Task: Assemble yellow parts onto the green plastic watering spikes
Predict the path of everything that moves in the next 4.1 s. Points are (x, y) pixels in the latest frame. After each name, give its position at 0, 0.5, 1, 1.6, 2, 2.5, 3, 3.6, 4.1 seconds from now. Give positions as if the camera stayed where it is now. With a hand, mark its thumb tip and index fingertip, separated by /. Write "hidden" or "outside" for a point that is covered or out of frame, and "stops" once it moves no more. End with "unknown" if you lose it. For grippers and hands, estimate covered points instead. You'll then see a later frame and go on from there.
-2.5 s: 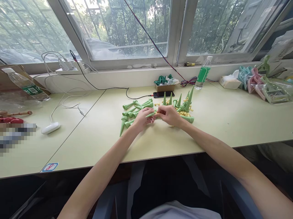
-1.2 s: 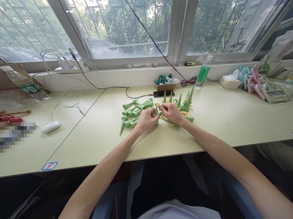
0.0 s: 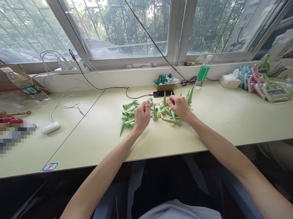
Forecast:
left hand: (150, 100)/(151, 110) (159, 108)/(152, 119) (166, 121)/(158, 128) (166, 123)/(160, 131) (167, 124)/(160, 131) (158, 108)/(159, 105) (159, 108)/(155, 101) (156, 106)/(158, 105) (155, 104)/(156, 106)
right hand: (168, 99)/(170, 105) (171, 103)/(169, 106) (171, 106)/(170, 109) (170, 108)/(167, 109) (168, 106)/(165, 107) (164, 100)/(157, 96) (160, 99)/(158, 99) (159, 102)/(157, 103) (160, 102)/(157, 104)

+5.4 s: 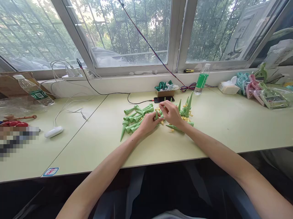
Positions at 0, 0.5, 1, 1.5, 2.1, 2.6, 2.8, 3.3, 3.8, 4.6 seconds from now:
green plastic watering spike: (157, 116) (153, 112) (146, 109) (146, 109) (145, 109) (146, 109) (146, 109) (146, 109) (147, 109) (148, 109)
small yellow plastic valve: (159, 106) (158, 106) (154, 109) (155, 109) (156, 109) (155, 110) (155, 110) (155, 111) (154, 113) (155, 114)
left hand: (163, 118)/(159, 120) (160, 114)/(157, 115) (155, 108)/(151, 109) (156, 108)/(151, 109) (154, 108)/(151, 108) (155, 109)/(151, 109) stops
right hand: (160, 106)/(160, 109) (160, 106)/(157, 108) (156, 111)/(153, 112) (158, 109)/(155, 111) (158, 109)/(156, 112) (157, 111)/(155, 114) (157, 111)/(155, 114) (157, 111)/(155, 112) (156, 113)/(154, 114) (155, 114)/(156, 116)

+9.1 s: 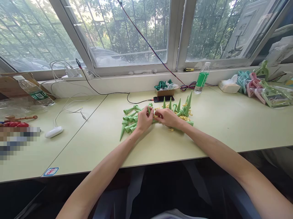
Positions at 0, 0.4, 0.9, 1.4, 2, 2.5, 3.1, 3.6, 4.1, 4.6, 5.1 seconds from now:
green plastic watering spike: (149, 110) (149, 110) (150, 110) (149, 111) (150, 111) (150, 110) (150, 110) (152, 112) (156, 110) (160, 108) (160, 104)
left hand: (154, 110)/(152, 112) (154, 110)/(152, 112) (154, 110)/(152, 112) (154, 110)/(153, 112) (155, 110)/(152, 113) (155, 110)/(152, 113) (154, 109)/(152, 114) (155, 107)/(154, 115) (158, 111)/(161, 107) (152, 111)/(151, 110) (154, 115)/(152, 112)
right hand: (155, 118)/(157, 118) (155, 118)/(159, 120) (156, 119)/(158, 119) (155, 120)/(158, 119) (155, 119)/(158, 120) (155, 119)/(159, 120) (155, 119)/(159, 120) (154, 119)/(158, 121) (156, 115)/(159, 118) (161, 105)/(161, 107) (162, 104)/(160, 103)

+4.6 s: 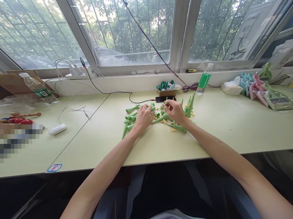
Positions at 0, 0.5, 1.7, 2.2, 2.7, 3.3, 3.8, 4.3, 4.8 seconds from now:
green plastic watering spike: (162, 108) (163, 104) hidden hidden (151, 105) (151, 105) (151, 107) (157, 106) (160, 107)
left hand: (154, 111)/(153, 109) (156, 114)/(154, 112) (157, 117)/(156, 114) (158, 114)/(158, 113) (152, 104)/(152, 103) (154, 104)/(154, 103) (152, 102)/(152, 104) (160, 111)/(157, 107) (162, 111)/(161, 110)

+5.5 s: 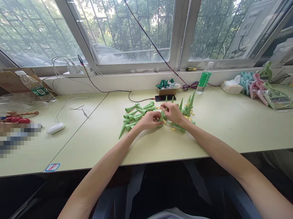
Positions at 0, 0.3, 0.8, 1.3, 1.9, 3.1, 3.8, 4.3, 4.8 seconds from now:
green plastic watering spike: (163, 116) (160, 116) (157, 117) (157, 120) stops
left hand: (163, 123)/(160, 122) (161, 122)/(158, 121) (160, 123)/(158, 122) (152, 101)/(155, 113) (153, 103)/(155, 115) (155, 105)/(155, 117) (155, 105)/(155, 117) (153, 103)/(155, 115) (152, 104)/(155, 115)
right hand: (162, 107)/(160, 109) (161, 108)/(161, 110) (161, 108)/(160, 110) (161, 109)/(160, 108) (159, 111)/(159, 109) (156, 110)/(156, 110) (156, 107)/(156, 109) (159, 105)/(157, 104) (163, 117)/(163, 119)

